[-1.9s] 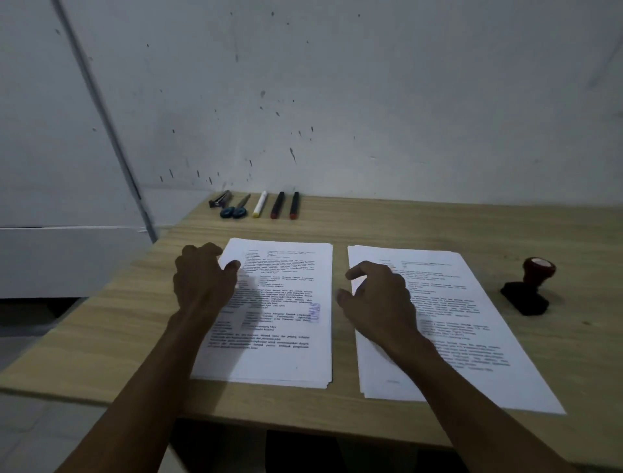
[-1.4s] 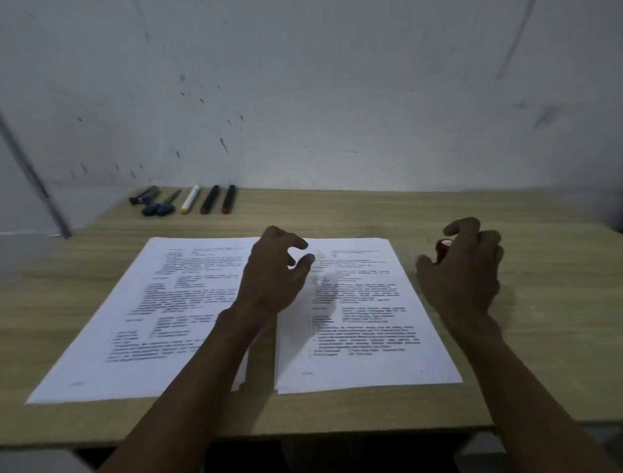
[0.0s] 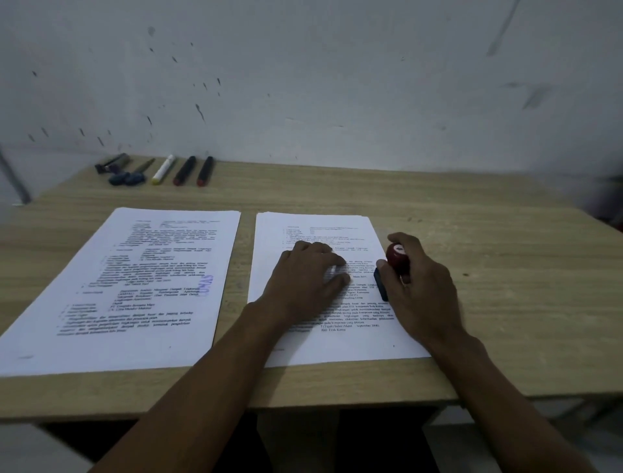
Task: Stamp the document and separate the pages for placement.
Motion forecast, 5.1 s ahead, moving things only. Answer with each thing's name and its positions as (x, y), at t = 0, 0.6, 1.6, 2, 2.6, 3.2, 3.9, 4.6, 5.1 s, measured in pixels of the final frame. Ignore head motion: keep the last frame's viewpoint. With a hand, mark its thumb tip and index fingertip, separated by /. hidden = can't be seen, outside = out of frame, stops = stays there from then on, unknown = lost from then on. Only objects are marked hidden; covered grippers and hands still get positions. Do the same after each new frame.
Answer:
red-handled rubber stamp: (393, 267) (391, 270) (444, 244) (437, 242) (421, 241) stops
printed paper sheet: (329, 281) (329, 281) (329, 281) (329, 281) (329, 281) (324, 285) (322, 281) (320, 278) (299, 259)
left hand: (348, 273)/(344, 258) (347, 274)/(343, 260) (351, 275)/(344, 261) (348, 263)/(342, 248) (333, 256)/(327, 243) (288, 263)/(258, 249) (265, 245)/(256, 245) (258, 237)/(257, 240) (222, 222)/(224, 221)
right hand: (380, 261)/(388, 236) (382, 264)/(388, 253) (435, 227)/(448, 209) (425, 233)/(451, 224) (404, 235)/(427, 221) (359, 290)/(387, 281) (364, 286)/(390, 268) (363, 289)/(391, 269) (358, 257)/(371, 256)

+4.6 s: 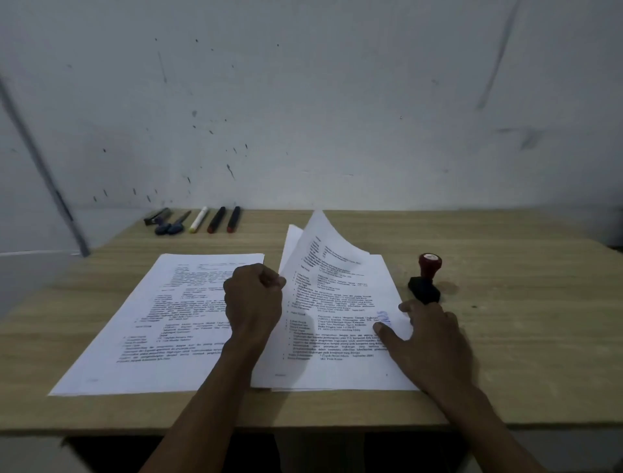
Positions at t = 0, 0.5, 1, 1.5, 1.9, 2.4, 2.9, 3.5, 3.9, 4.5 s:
red-handled rubber stamp: (426, 277) (426, 277) (426, 277) (426, 277) (426, 277) (426, 277) (423, 273) (397, 292) (393, 296) (393, 299)
printed paper sheet: (334, 310) (315, 293) (203, 319) (188, 318) stops
left hand: (280, 275)/(278, 278) (249, 263)/(251, 262) (151, 288)/(142, 278) (138, 293)/(128, 282) (154, 276)/(142, 269) (304, 276)/(301, 268) (370, 315)/(365, 296) stops
right hand: (374, 320)/(400, 302) (367, 291)/(380, 289) (258, 305)/(261, 294) (239, 306)/(250, 285) (244, 291)/(258, 272) (394, 271)/(418, 245) (417, 270)/(425, 259) (386, 288)/(393, 258) (383, 291)/(391, 264) (385, 280)/(388, 278)

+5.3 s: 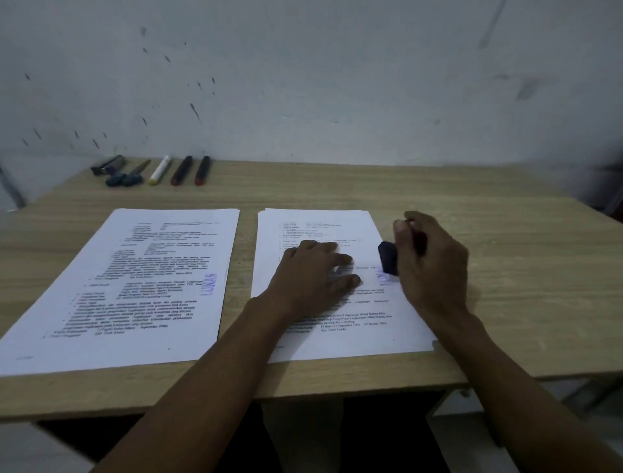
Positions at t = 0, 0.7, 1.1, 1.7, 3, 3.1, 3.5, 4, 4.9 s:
red-handled rubber stamp: (404, 249) (423, 232) (419, 231) stops
printed paper sheet: (329, 278) (329, 278) (329, 278) (329, 278) (327, 264) (322, 257) (239, 256) (157, 271) (169, 287)
left hand: (358, 274)/(351, 255) (331, 233)/(333, 238) (331, 235)/(332, 239) (304, 253)/(266, 255) (271, 225)/(269, 232) (258, 218)/(259, 227) (167, 219)/(164, 229) (51, 229)/(48, 274) (104, 247)/(80, 252)
right hand: (400, 220)/(402, 213) (420, 209)/(421, 200) (410, 211)/(416, 199) (372, 275)/(400, 263) (375, 267)/(395, 261) (375, 260)/(398, 255) (307, 254)/(306, 266) (217, 271)/(224, 276) (198, 264)/(221, 251)

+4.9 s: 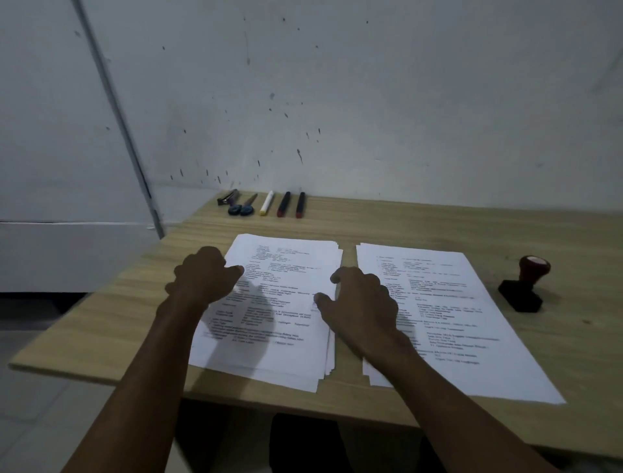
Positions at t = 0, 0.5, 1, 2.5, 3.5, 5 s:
red-handled rubber stamp: (527, 282) (527, 282) (527, 278) (501, 304) (554, 292) (525, 281)
printed paper sheet: (275, 305) (256, 301) stops
left hand: (242, 266)/(222, 268) (390, 278)/(380, 262) (451, 301)/(440, 281) (449, 308)/(438, 293) (452, 294)/(441, 280) (407, 288)/(365, 286)
right hand: (317, 289)/(334, 280) (486, 281)/(521, 266) (515, 271)/(530, 261) (486, 298)/(497, 293) (546, 274)/(574, 272) (510, 286)/(554, 253)

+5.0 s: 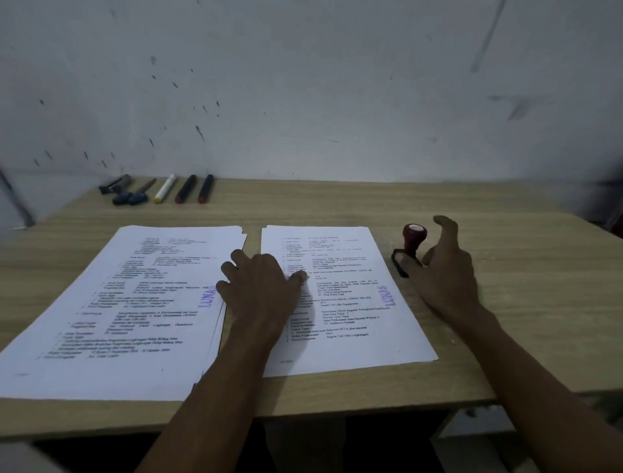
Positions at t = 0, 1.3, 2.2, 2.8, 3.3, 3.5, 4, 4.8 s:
red-handled rubber stamp: (411, 247) (411, 247) (411, 247) (411, 247) (409, 247) (409, 245) (393, 268) (390, 275)
printed paper sheet: (331, 293) (171, 292) (148, 302) stops
left hand: (304, 268)/(264, 271) (109, 248)/(94, 249) (124, 253)/(108, 234) (322, 262)/(315, 247) (358, 285)/(348, 272) stops
right hand: (397, 255)/(433, 219) (251, 279)/(251, 283) (231, 274)/(244, 263) (395, 251)/(438, 218) (402, 239)/(410, 219) (396, 237)/(410, 220) (381, 264)/(388, 238) (385, 251)/(384, 246)

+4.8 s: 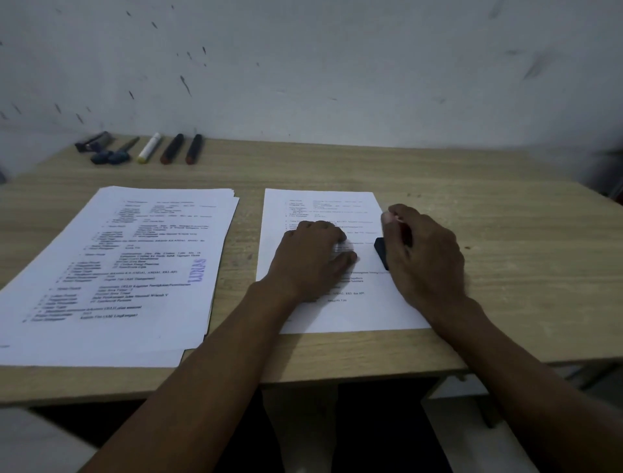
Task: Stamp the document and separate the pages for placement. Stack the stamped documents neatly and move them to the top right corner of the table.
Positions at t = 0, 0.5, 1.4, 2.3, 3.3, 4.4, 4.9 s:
red-handled rubber stamp: (393, 240) (393, 241) (431, 213) (415, 209) stops
printed paper sheet: (331, 256) (331, 256) (331, 256) (331, 256) (336, 254) (125, 272) (138, 268)
left hand: (355, 250)/(344, 237) (353, 251)/(343, 238) (355, 242)/(345, 228) (318, 211)/(315, 214) (288, 217)/(280, 227) (77, 233)/(57, 230) (110, 239)/(68, 227)
right hand: (389, 214)/(387, 209) (389, 216)/(385, 218) (444, 178)/(439, 186) (406, 184)/(417, 186) (371, 255)/(399, 238) (191, 250)/(209, 223) (182, 253)/(219, 214)

